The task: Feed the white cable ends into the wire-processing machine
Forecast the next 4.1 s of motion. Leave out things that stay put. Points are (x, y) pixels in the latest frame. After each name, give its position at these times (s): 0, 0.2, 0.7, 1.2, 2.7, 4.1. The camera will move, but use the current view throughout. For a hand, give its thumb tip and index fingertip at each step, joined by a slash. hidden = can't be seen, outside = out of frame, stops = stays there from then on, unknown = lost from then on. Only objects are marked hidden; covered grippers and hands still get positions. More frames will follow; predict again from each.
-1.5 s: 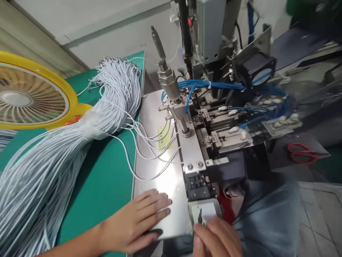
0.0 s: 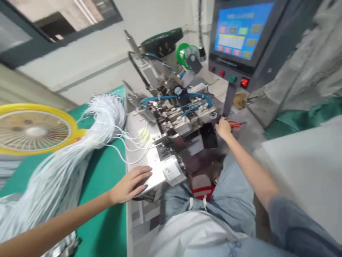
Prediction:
black metal tweezers: (219, 123) (220, 122) (206, 159) (191, 146) (163, 108) hidden
right hand: (217, 124)/(218, 122) (217, 128)/(217, 129) (204, 163)/(202, 163) (189, 156)/(187, 157) (164, 108)/(167, 108) (166, 108)/(165, 108)

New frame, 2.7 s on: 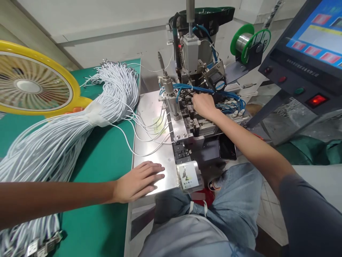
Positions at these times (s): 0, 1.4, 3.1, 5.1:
right hand: (194, 98)/(195, 100) (196, 99)/(193, 99) (196, 100)/(191, 97) (192, 97)/(186, 98)

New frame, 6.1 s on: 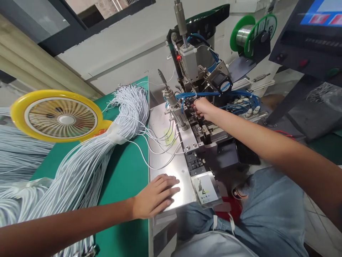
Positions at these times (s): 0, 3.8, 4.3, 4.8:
right hand: (194, 104)/(190, 104) (198, 108)/(193, 105) (195, 109)/(193, 111) (195, 108)/(197, 107)

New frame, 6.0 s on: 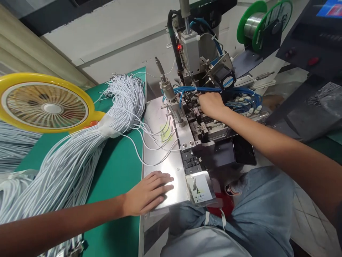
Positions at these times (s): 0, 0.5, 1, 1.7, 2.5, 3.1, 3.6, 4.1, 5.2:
left hand: (161, 199)/(173, 190) (163, 214)/(175, 198) (162, 204)/(173, 194) (161, 197)/(173, 190) stops

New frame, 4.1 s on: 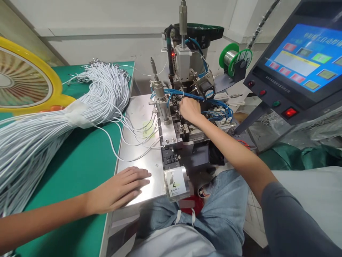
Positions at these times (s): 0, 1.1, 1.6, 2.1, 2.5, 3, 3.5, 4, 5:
black metal tweezers: hidden (178, 104) (180, 103) (180, 104) (180, 105) (181, 104) (180, 104) (182, 104) (195, 121)
right hand: (182, 102)/(181, 107) (180, 106)/(179, 104) (183, 108)/(181, 107) (181, 105)/(178, 104) (184, 108)/(181, 107) (186, 107)/(182, 106) (185, 107)/(181, 105) (188, 108)/(183, 106) (179, 105)/(177, 104)

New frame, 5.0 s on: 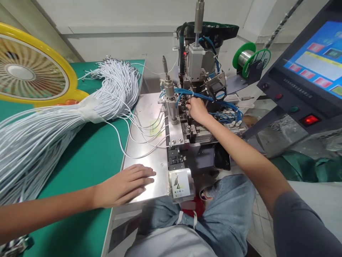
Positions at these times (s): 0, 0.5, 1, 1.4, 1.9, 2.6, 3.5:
black metal tweezers: (204, 122) (212, 135) (256, 213) (268, 202) (270, 189) (263, 182) (248, 176)
right hand: (188, 105)/(186, 104) (221, 152)/(216, 147) (252, 237)/(241, 240) (278, 209)/(251, 212) (277, 197)/(252, 204) (265, 190)/(250, 189) (245, 180)/(237, 179)

